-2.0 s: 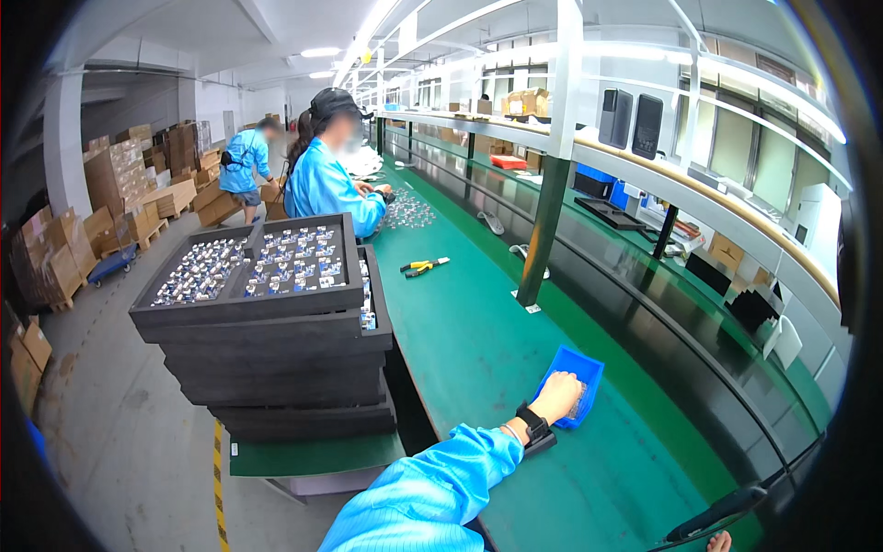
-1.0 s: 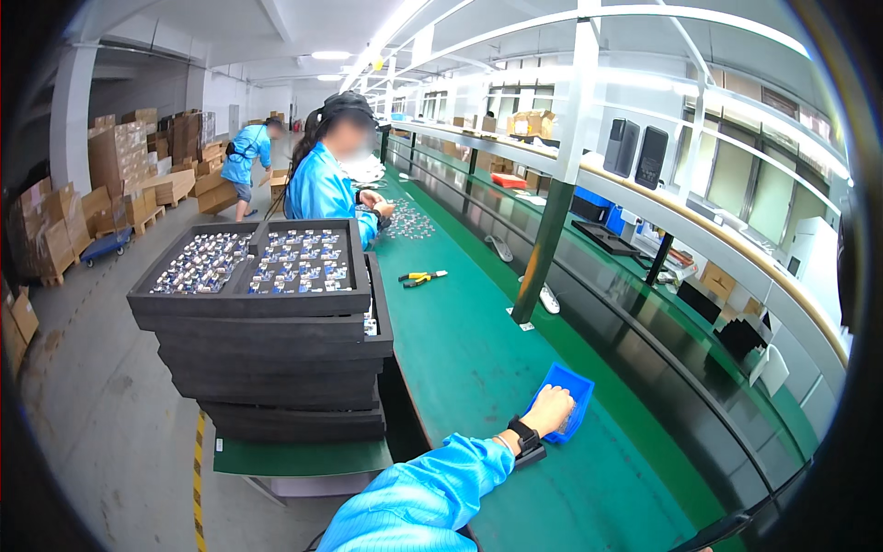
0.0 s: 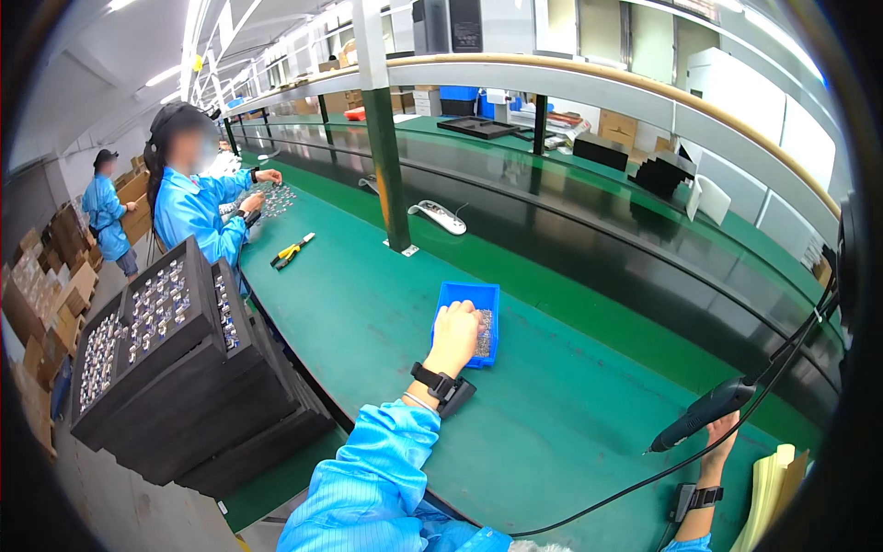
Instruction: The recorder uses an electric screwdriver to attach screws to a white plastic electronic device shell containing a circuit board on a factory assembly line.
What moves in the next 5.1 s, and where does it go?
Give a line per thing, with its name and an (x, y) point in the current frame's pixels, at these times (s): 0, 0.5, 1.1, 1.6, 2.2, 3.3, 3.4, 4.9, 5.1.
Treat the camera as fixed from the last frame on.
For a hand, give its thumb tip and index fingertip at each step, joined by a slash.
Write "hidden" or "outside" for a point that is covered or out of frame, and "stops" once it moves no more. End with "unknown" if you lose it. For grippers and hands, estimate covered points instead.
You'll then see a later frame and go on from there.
black electric screwdriver: (705, 413) (709, 435) (714, 446) (727, 453) (764, 474) (692, 456) (691, 456) (666, 447) (667, 447)
white plastic shell with circuit board: (439, 215) (439, 215) (461, 230) (537, 258) (578, 467) (585, 483) (584, 483) (577, 483) (577, 483)
left hand: (479, 327)/(477, 326) (425, 251)/(423, 245) (450, 238)/(448, 238) (534, 276)/(533, 274) (585, 513)/(587, 500) (558, 505)/(556, 505) stops
right hand: (738, 414)/(728, 401) (681, 456)/(695, 413) (683, 458)/(712, 423) (701, 463)/(727, 428) (765, 466)/(787, 433) (703, 494)/(696, 429) (703, 495)/(697, 429) (672, 491)/(672, 430) (669, 494)/(670, 432)

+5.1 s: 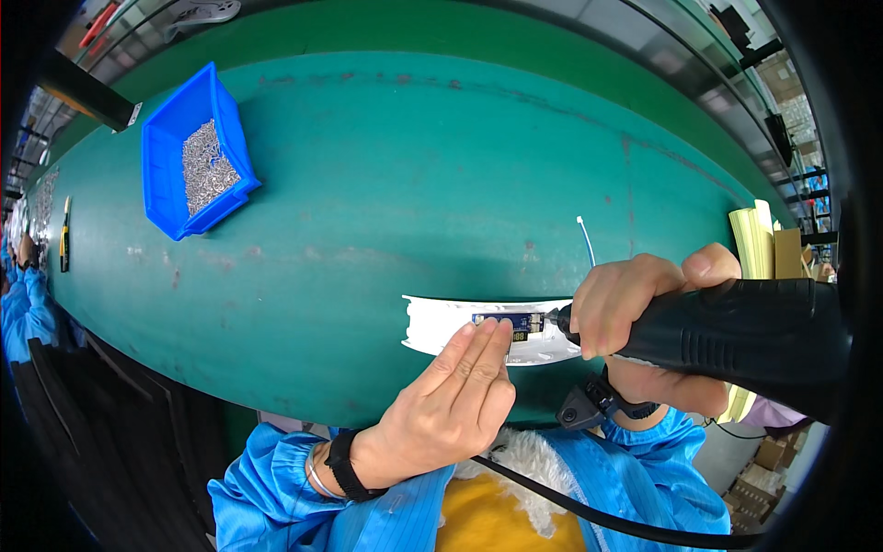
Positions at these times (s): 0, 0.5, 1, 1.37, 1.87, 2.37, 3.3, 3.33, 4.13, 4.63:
black electric screwdriver: (715, 335) (725, 312) (723, 413) (711, 434) (699, 422) (682, 403) (649, 418) (655, 418) (787, 321) (782, 329)
white plastic shell with circuit board: (504, 328) (508, 326) (506, 325) (506, 325) (506, 325) (497, 326) (479, 328) (481, 328) outside (670, 82)
left hand: (492, 370)/(485, 378) (492, 374)/(489, 374) (506, 374)/(503, 369) (493, 368)/(490, 366) (471, 359)/(465, 353) (455, 310)/(443, 306) (455, 304)/(440, 301) (456, 304)/(441, 300) (518, 19)/(512, 13) (600, 319)/(599, 300)
right hand: (712, 434)/(693, 258) (745, 397)/(714, 210) (753, 487)/(787, 307) (731, 509)/(788, 307) (724, 505)/(749, 286) (682, 499)/(679, 282) (612, 517)/(607, 327) (614, 516)/(608, 322) (790, 371)/(782, 262) (777, 379)/(763, 273)

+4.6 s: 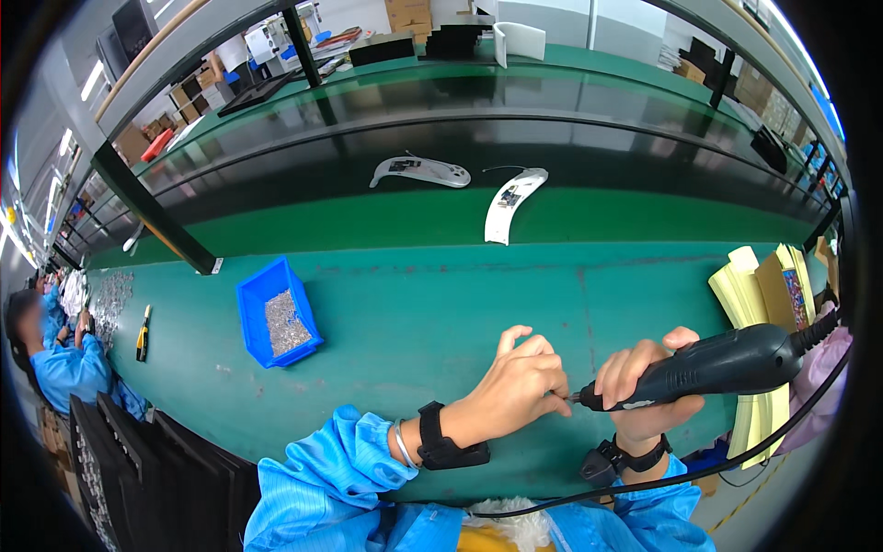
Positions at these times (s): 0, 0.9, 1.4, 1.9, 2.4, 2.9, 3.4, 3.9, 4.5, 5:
black electric screwdriver: (701, 370) (696, 370) (711, 384) (646, 415) (617, 401) (584, 375) (567, 366) (552, 365) (530, 366) (524, 364)
white plastic shell with circuit board: (421, 170) (452, 169) (494, 227) (484, 417) (474, 423) (474, 423) (474, 423) (467, 422) stops
left hand: (565, 413)/(559, 399) (405, 185)/(403, 170) (441, 235)/(436, 228) (436, 446)/(433, 435) (274, 322)/(273, 308) (274, 317)/(273, 310) (311, 365)/(310, 355) (447, 462)/(437, 465) (447, 454)/(435, 463) (443, 451)/(434, 460)
right hand: (708, 411)/(669, 336) (680, 410)/(650, 343) (715, 419)/(683, 343) (705, 453)/(671, 344) (670, 457)/(609, 347) (636, 423)/(571, 317) (613, 402)/(554, 313) (587, 410)/(538, 308) (553, 412)/(523, 329) (545, 411)/(517, 315)

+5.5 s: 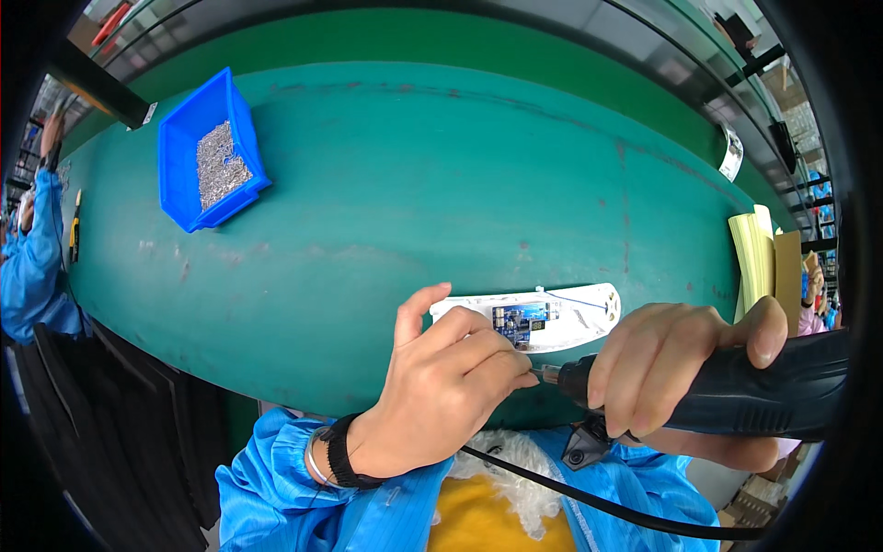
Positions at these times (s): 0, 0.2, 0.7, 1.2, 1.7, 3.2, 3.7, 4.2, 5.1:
black electric screwdriver: (720, 388) (701, 393) (657, 355) (595, 332) (555, 317) (597, 242) (592, 226) (595, 208) (588, 231)
white plastic shell with circuit board: (527, 320) (527, 320) (500, 315) (470, 306) (433, 284) (111, 42) stops
left hand: (516, 378)/(515, 367) (505, 371)/(503, 362) (471, 349)/(469, 271) (459, 346)/(464, 280) (462, 338)/(458, 272) (327, 41)/(310, 17) (241, 149)/(244, 146) (242, 139)/(247, 138) (402, 264)/(386, 266)
right hand: (749, 479)/(769, 336) (738, 479)/(747, 351) (702, 460)/(673, 249) (653, 464)/(608, 239) (555, 444)/(583, 294) (607, 273)/(577, 193) (596, 248)/(558, 174) (601, 228)/(560, 166) (600, 250)/(563, 171)

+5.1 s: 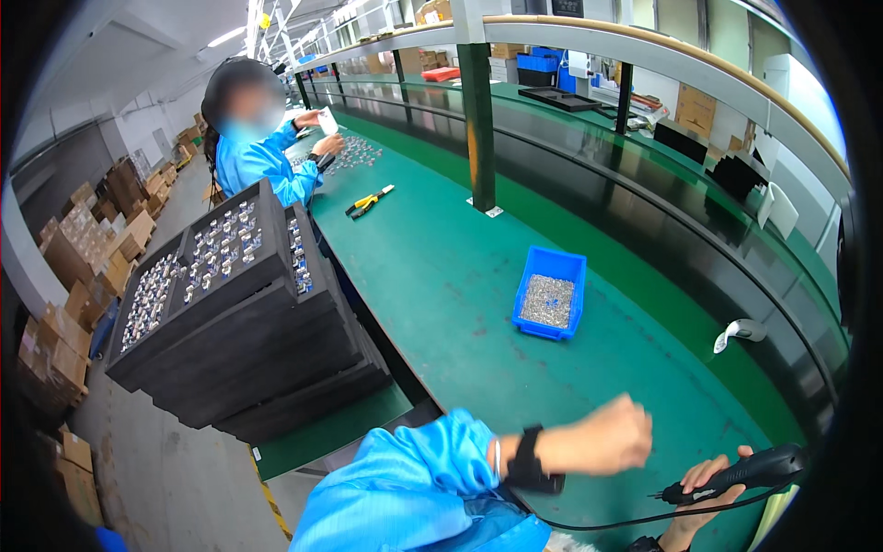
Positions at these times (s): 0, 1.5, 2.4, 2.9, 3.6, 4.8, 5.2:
black electric screwdriver: (740, 475) (744, 484) (748, 442) (743, 439) (748, 413) stops
left hand: (639, 462)/(627, 459) (637, 412)/(663, 369) (557, 306)/(551, 304) (561, 299)/(561, 297) (563, 307)/(553, 299) (556, 293)/(553, 288) (558, 298)/(552, 293)
right hand: (744, 481)/(744, 441) (739, 502)/(743, 457) (734, 484)/(733, 447) (730, 476)/(741, 440) (740, 481)/(743, 466) (751, 459)/(750, 452) (752, 453)/(749, 449)

